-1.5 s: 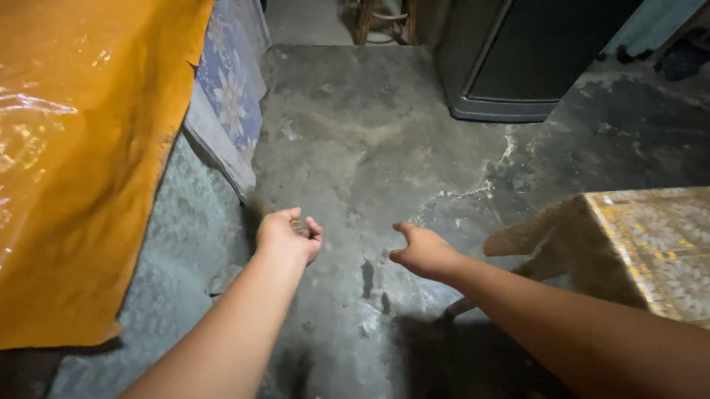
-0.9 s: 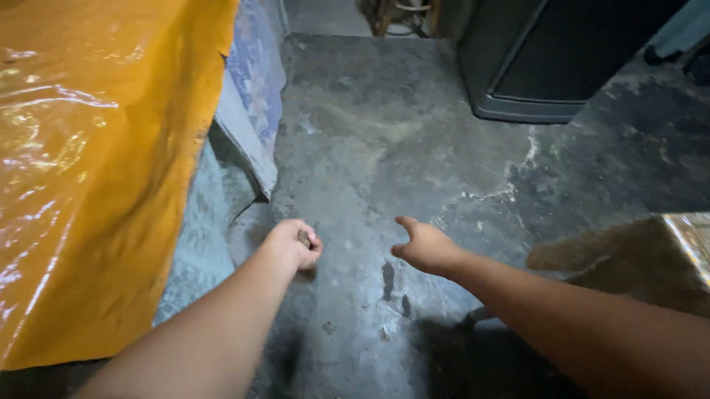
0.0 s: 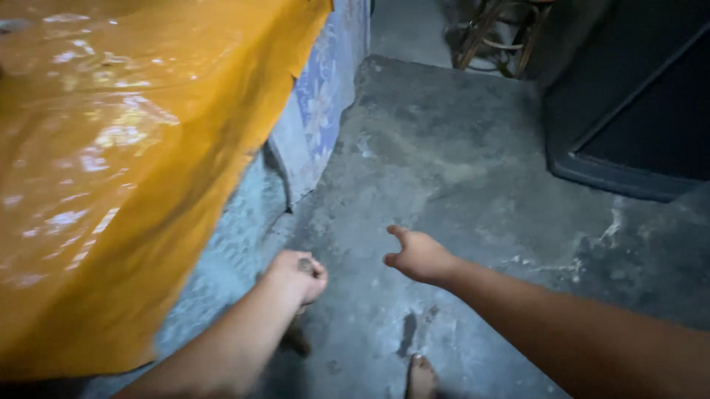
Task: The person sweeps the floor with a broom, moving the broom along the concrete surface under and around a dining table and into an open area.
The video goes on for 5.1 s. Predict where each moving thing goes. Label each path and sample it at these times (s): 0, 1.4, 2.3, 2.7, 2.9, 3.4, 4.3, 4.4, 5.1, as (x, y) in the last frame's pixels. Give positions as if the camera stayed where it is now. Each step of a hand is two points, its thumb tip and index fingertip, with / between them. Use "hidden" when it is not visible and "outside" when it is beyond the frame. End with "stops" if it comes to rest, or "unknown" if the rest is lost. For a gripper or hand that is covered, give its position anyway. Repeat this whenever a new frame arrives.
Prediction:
straw broom with yellow handle: (300, 299) (423, 194) (447, 198) (464, 125) (516, 154) (495, 307) (471, 209) (502, 237) (469, 235)
left hand: (308, 256)/(305, 260) (429, 181)/(424, 182) (455, 172)/(447, 172) (479, 137)/(481, 146) (533, 146)/(537, 158) (519, 319)/(507, 318) (456, 238)/(455, 232) (486, 252)/(483, 257) (459, 224)/(457, 226)
right hand: (388, 260)/(394, 228) (502, 216)/(503, 196) (550, 220)/(556, 199) (524, 221)/(540, 204) (513, 240)/(533, 228) (524, 344)/(560, 345) (513, 339)/(545, 341) (517, 330)/(544, 332) (512, 329)/(544, 332)

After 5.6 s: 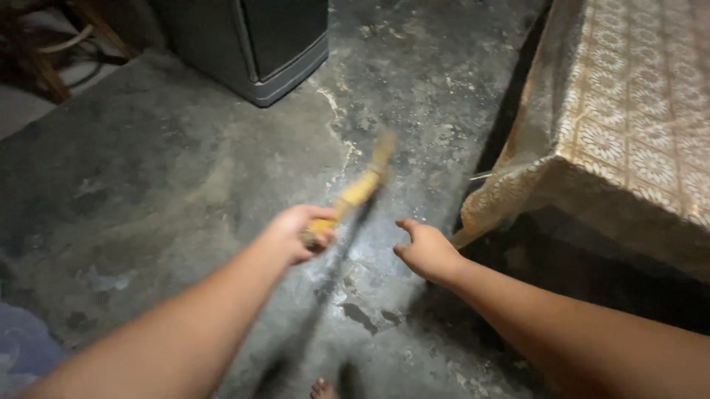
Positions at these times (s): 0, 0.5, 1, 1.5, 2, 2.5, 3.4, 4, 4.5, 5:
straw broom with yellow handle: (355, 196) (275, 242) (317, 205) (247, 261) (253, 170) (357, 106) outside outside outside outside
left hand: (332, 212)/(331, 220) (251, 234)/(252, 239) (292, 216)/(297, 224) (222, 255)/(226, 263) (261, 158)/(252, 160) (360, 50)/(362, 55) outside outside outside outside
right hand: (399, 247)/(400, 220) (394, 248)/(396, 222) (357, 237)/(357, 210) (365, 223)/(366, 198) (357, 184)/(355, 161) (395, 94)/(396, 74) outside outside outside outside

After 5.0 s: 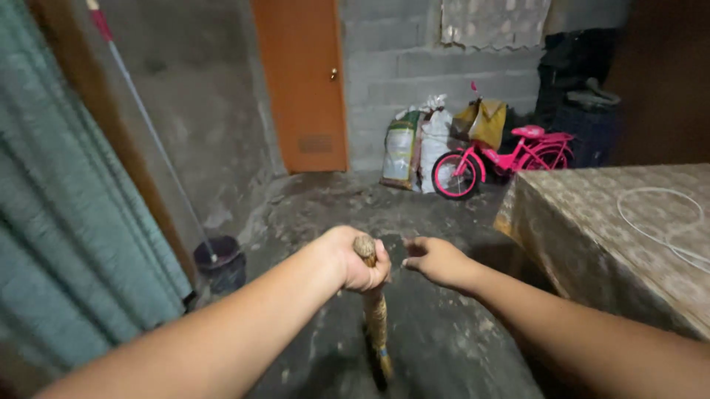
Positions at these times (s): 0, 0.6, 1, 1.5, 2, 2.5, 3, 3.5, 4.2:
straw broom with yellow handle: (375, 310) (349, 204) (335, 162) (326, 134) (331, 124) (346, 128) (352, 128) (351, 140) (351, 160)
left hand: (375, 242)/(378, 244) (343, 163)/(348, 162) (328, 127)/(328, 124) (321, 106)/(320, 108) (329, 102)/(330, 104) (352, 110)/(351, 110) (360, 112)/(360, 111) (354, 136)/(357, 137) (350, 164)/(349, 164)
right hand: (407, 264)/(409, 245) (382, 194)/(383, 188) (365, 149)/(366, 149) (348, 127)/(351, 126) (355, 124)/(358, 123) (372, 123)/(375, 126) (377, 133)/(381, 133) (361, 140)/(368, 142) (355, 154)/(361, 156)

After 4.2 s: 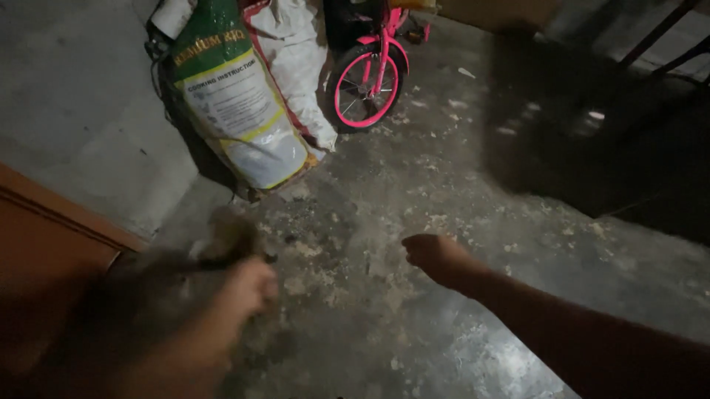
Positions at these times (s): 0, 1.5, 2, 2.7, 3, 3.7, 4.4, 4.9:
straw broom with yellow handle: (238, 246) (418, 219) (410, 264) (470, 250) (547, 340) (300, 248) (411, 346) (253, 284)
left hand: (253, 257)/(251, 259) (392, 221)/(393, 226) (426, 294)/(415, 289) (469, 276)/(463, 273) (530, 337)/(525, 334) (304, 255)/(304, 268) (393, 336)/(392, 346) (233, 320)/(228, 321)
right hand: (409, 258)/(405, 243) (509, 311)/(509, 288) (563, 348)/(564, 318) outside/(647, 375) outside/(657, 388) (527, 377)/(526, 345) (443, 376)/(446, 343) (383, 371)/(387, 336)

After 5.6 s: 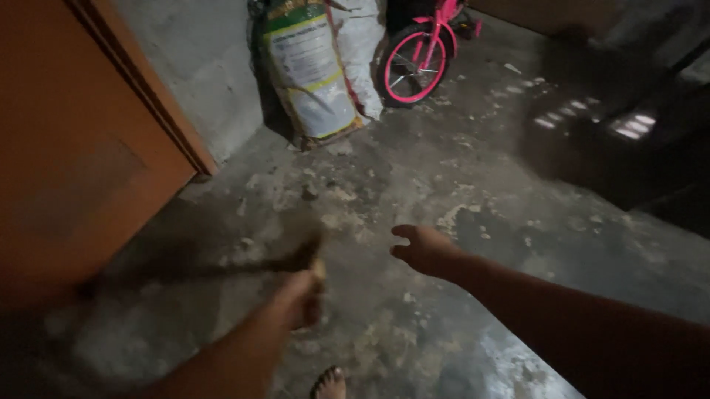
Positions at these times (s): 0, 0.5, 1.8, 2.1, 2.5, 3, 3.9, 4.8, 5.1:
straw broom with yellow handle: (317, 266) (366, 255) (288, 311) (217, 345) (418, 323) (336, 290) (370, 356) (501, 324) (539, 288)
left hand: (318, 281)/(313, 287) (321, 270)/(326, 272) (239, 337)/(248, 344) (217, 359)/(205, 372) (412, 336)/(407, 342) (327, 334)/(325, 344) (316, 378)/(326, 385) (499, 338)/(499, 347) (508, 294)/(508, 294)
right hand: (394, 251)/(396, 233) (424, 275)/(420, 253) (387, 323)/(380, 293) (417, 312)/(405, 281) (473, 304)/(461, 278) (483, 318)/(469, 292) (453, 340)/(441, 309) (597, 320)/(580, 291) (640, 321)/(623, 291)

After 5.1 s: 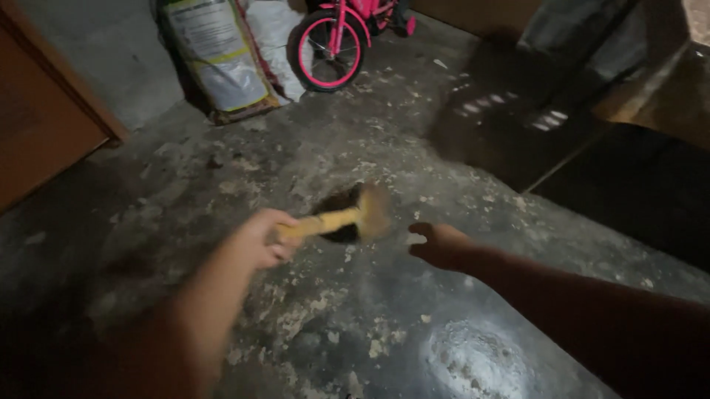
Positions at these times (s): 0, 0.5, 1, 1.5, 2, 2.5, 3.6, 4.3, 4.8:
straw broom with yellow handle: (331, 222) (282, 234) (391, 243) (236, 211) (324, 231) (422, 255) (503, 316) (546, 313) (577, 310)
left hand: (292, 221)/(305, 227) (289, 246)/(281, 245) (363, 235)/(364, 242) (233, 232)/(231, 230) (293, 285)/(293, 288) (384, 252)/(389, 257) (494, 304)/(489, 307) (444, 295)/(433, 289) (562, 291)/(555, 293)
right hand: (411, 250)/(411, 228) (459, 267)/(456, 239) (470, 277)/(469, 253) (464, 266)/(472, 228) (470, 289)/(479, 251) (509, 302)/(505, 282) (610, 349)/(601, 332) (665, 386)/(654, 368) outside/(686, 382)

